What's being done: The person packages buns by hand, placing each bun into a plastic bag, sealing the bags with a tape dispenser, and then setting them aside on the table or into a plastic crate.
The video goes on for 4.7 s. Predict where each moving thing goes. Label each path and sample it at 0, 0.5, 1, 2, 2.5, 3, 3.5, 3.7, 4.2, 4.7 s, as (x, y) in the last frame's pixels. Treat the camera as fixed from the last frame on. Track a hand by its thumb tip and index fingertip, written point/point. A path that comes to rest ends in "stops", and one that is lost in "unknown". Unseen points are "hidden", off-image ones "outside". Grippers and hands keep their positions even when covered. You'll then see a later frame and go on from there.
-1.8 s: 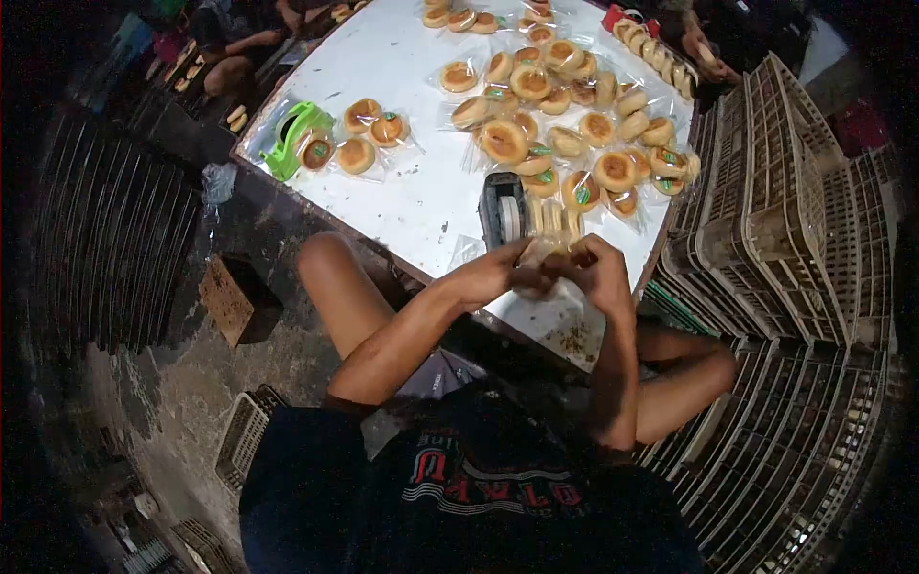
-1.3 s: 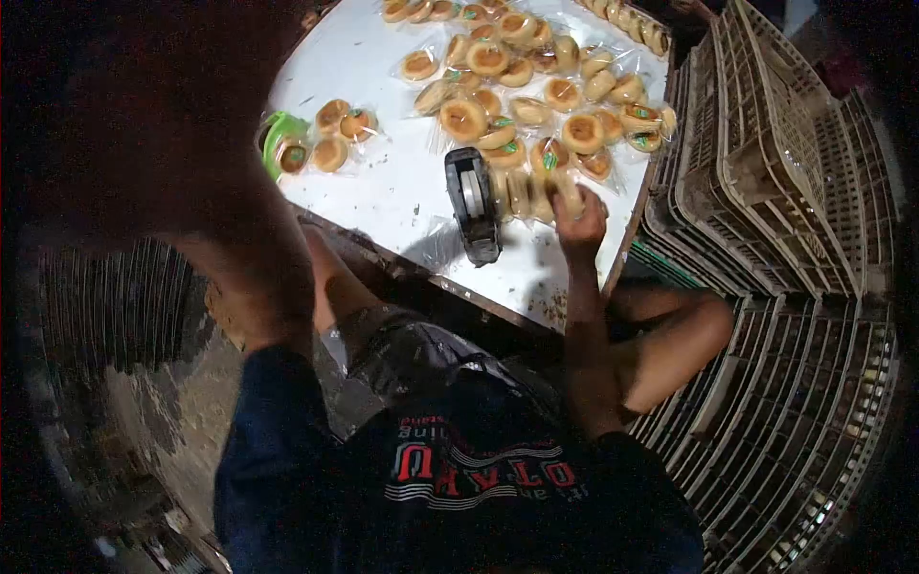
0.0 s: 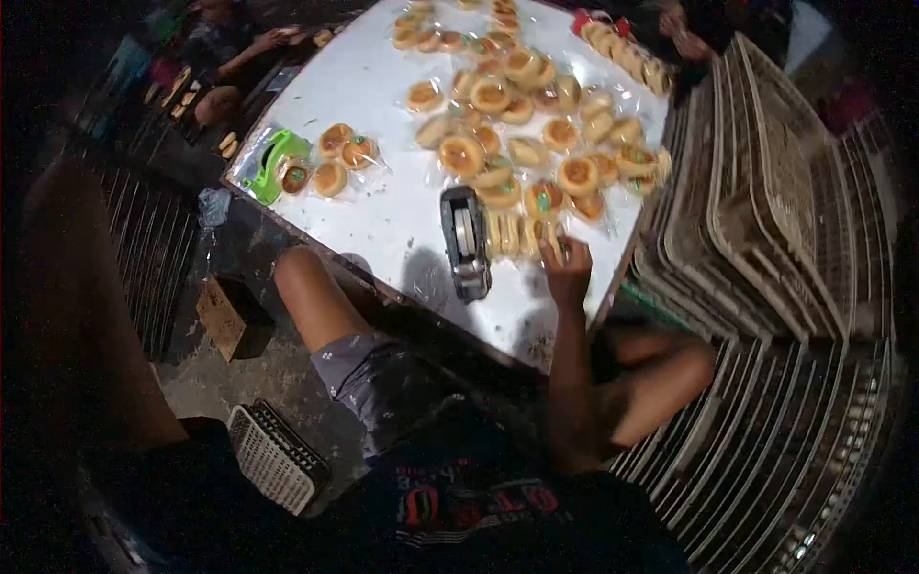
bagged bun: (577, 175) (577, 175) (582, 175) (485, 261) (499, 268) (494, 296) (466, 268) (464, 238) (426, 225) (482, 259)
left hand: (52, 218)/(65, 179) (52, 200)/(67, 159) (485, 184)/(484, 174) (456, 222)/(474, 222) (485, 224)/(484, 203) (504, 258)/(507, 260) (466, 241)/(456, 237) (453, 227)/(447, 207) (408, 202)/(427, 198) (489, 284)/(498, 242)
right hand: (545, 240)/(562, 236) (578, 212)/(601, 211) (578, 190)/(586, 175) (512, 227)/(515, 235) (515, 245)/(515, 226) (526, 248)/(530, 247) (481, 257)/(476, 254) (467, 251)/(474, 229) (463, 275)/(465, 276) (480, 267)/(497, 272)

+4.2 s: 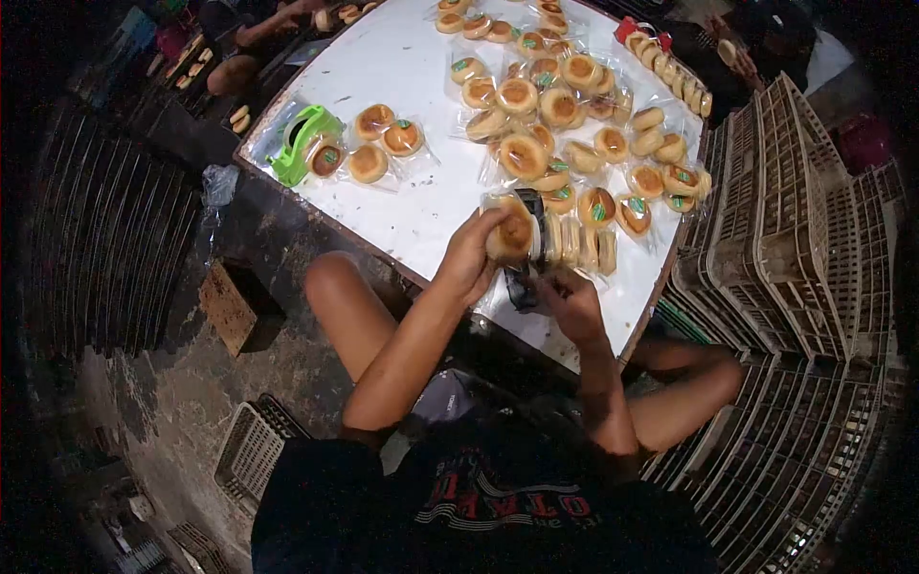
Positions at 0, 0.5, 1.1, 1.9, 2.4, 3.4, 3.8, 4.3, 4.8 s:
bagged bun: (508, 231) (566, 272) (626, 255) hidden hidden (625, 253) stops
bagged bun: (523, 156) (523, 156) (522, 150) (565, 300) (553, 282) (563, 312) (562, 308) (551, 247) (514, 237)
left hand: (503, 208)/(517, 204) (573, 300)/(580, 256) (573, 175)/(537, 140) (582, 302)/(586, 273) (567, 267)/(569, 262) (590, 280)/(583, 283) (577, 271)/(571, 274) (550, 249)/(550, 229) (500, 219)/(517, 217)
right hand: (536, 284)/(535, 285) (583, 286)/(591, 290) (623, 256)/(648, 246) (601, 262)/(608, 253) (590, 264)/(599, 254) (612, 268)/(618, 248) (599, 278)/(599, 278) (558, 264)/(562, 246) (535, 291)/(535, 287)

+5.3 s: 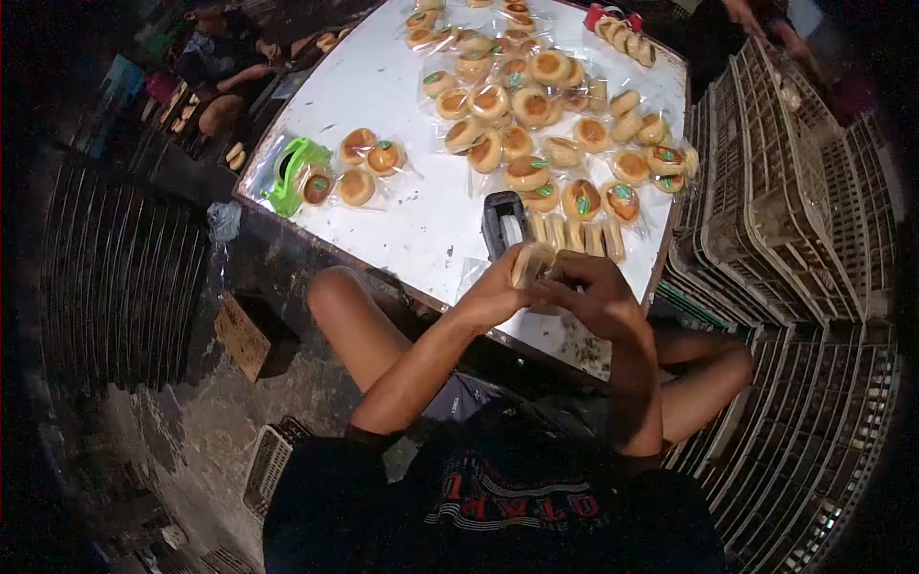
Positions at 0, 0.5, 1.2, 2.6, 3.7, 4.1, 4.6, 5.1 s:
bagged bun: (533, 267) (634, 242) stops
bagged bun: (622, 201) (622, 201) (640, 173) (513, 280) (557, 310) (522, 260) (490, 239) (530, 260)
left hand: (549, 294)/(552, 253) (561, 220)/(563, 221) (644, 179)/(630, 157) (495, 231)/(516, 230) (568, 269)/(567, 273) (530, 247)/(519, 222) (474, 224)/(483, 212) (539, 291)/(534, 239)
right hand: (541, 282)/(559, 293) (626, 247)/(652, 231) (632, 244)/(655, 234) (555, 249)/(567, 233) (584, 272)/(588, 272) (543, 268)/(545, 249) (518, 282)/(516, 277) (532, 279)/(546, 278)

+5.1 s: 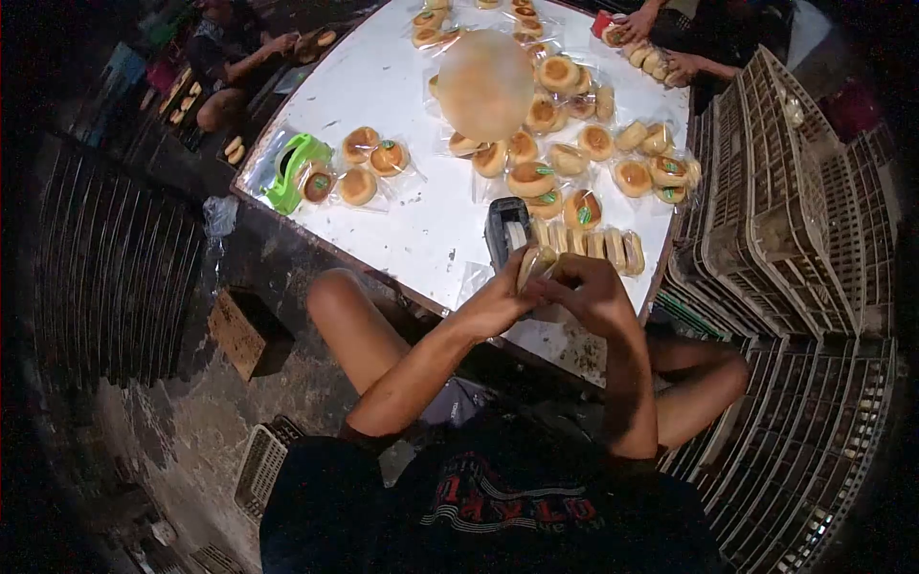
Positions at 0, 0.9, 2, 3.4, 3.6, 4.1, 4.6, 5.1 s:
bagged bun: (536, 268) (650, 247) stops
bagged bun: (567, 159) (567, 160) (538, 279) (553, 288) (558, 297) (546, 303) (511, 258) (500, 239)
left hand: (546, 301)/(540, 248) (567, 164)/(563, 149) (548, 267)/(537, 235) (558, 254)/(554, 224) (578, 283)/(574, 269) (562, 260)/(562, 266) (520, 242)/(504, 220) (494, 222)/(501, 215)
right hand: (540, 289)/(554, 288) (636, 252)/(669, 241) (574, 249)/(580, 243) (569, 271)/(564, 257) (606, 263)/(598, 242) (577, 277)/(571, 273) (531, 267)/(526, 255) (527, 277)/(521, 274)

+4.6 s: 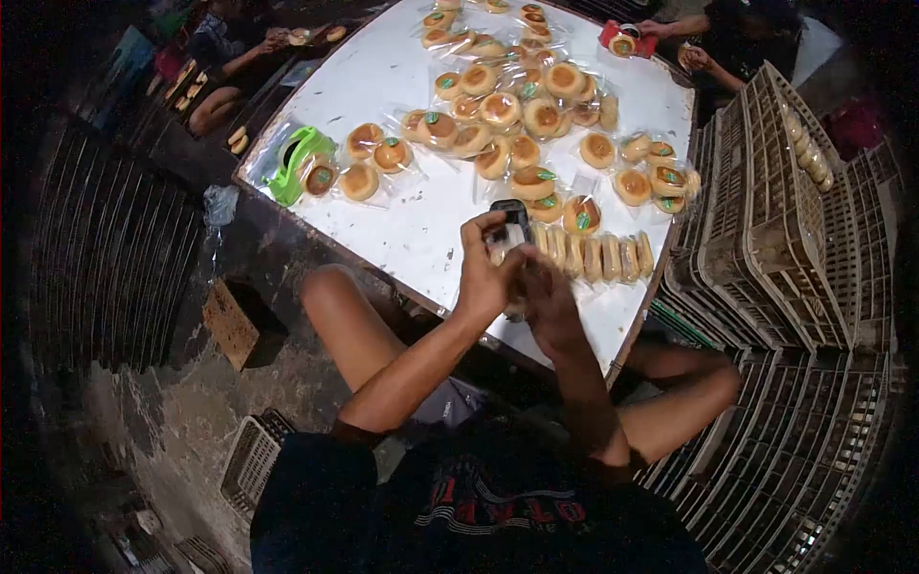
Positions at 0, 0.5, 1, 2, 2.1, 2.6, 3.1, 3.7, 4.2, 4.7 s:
bagged bun: (510, 258) (496, 239) (538, 268) hidden hidden hidden hidden hidden hidden hidden
row of bagged buns: hidden hidden hidden (628, 260) (633, 263) (827, 253) (842, 294) (843, 282) stops
bagged bun: (580, 215) (580, 215) (580, 215) (580, 215) (580, 215) hidden hidden (583, 214) (537, 234) (541, 298)
left hand: (520, 242)/(504, 220) (495, 221)/(502, 215) (545, 293)/(548, 257) (629, 239)/(614, 248) (646, 240)/(629, 247) (802, 258)/(780, 197) (868, 291)/(854, 252) (537, 187)/(536, 193) (531, 231)/(539, 218) (541, 282)/(556, 265)
right hand: (530, 267)/(525, 256) (524, 279)/(519, 275) (561, 299)/(567, 301) (639, 261)/(660, 237) (641, 260)/(660, 236) (799, 274)/(845, 264) (847, 292)/(847, 291) (592, 216)/(600, 187) (560, 225)/(590, 170) (563, 228)/(568, 230)

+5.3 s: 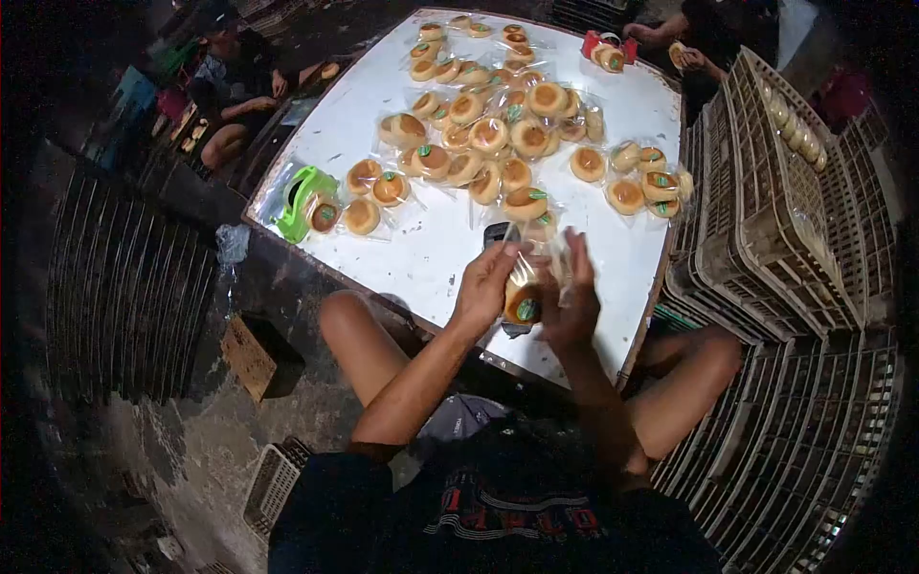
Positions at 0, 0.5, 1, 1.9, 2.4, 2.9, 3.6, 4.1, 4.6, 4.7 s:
bagged bun: (524, 297) (550, 310) (550, 323) (481, 263) (525, 289) (611, 245) (597, 255) (588, 261) stops
bagged bun: (526, 204) (526, 204) (526, 204) (526, 204) (526, 204) (526, 204) (567, 256) (539, 285) (556, 334) (567, 363)
left hand: (515, 248)/(534, 251) (567, 290)/(560, 286) (554, 280)/(556, 283) (478, 248)/(481, 238) (543, 317)/(535, 263) (544, 230)/(536, 223) (569, 232)/(583, 203) (528, 256)/(543, 252) (529, 301)/(546, 286) (526, 307)/(543, 299)
right hand: (551, 266)/(580, 238) (596, 263)/(589, 252) (573, 281)/(575, 285) (515, 314)/(517, 312) (528, 311)/(541, 310) (596, 262)/(625, 247) (615, 256)/(596, 251) (519, 310)/(565, 253) (564, 285)/(568, 281) (559, 284)/(567, 289)

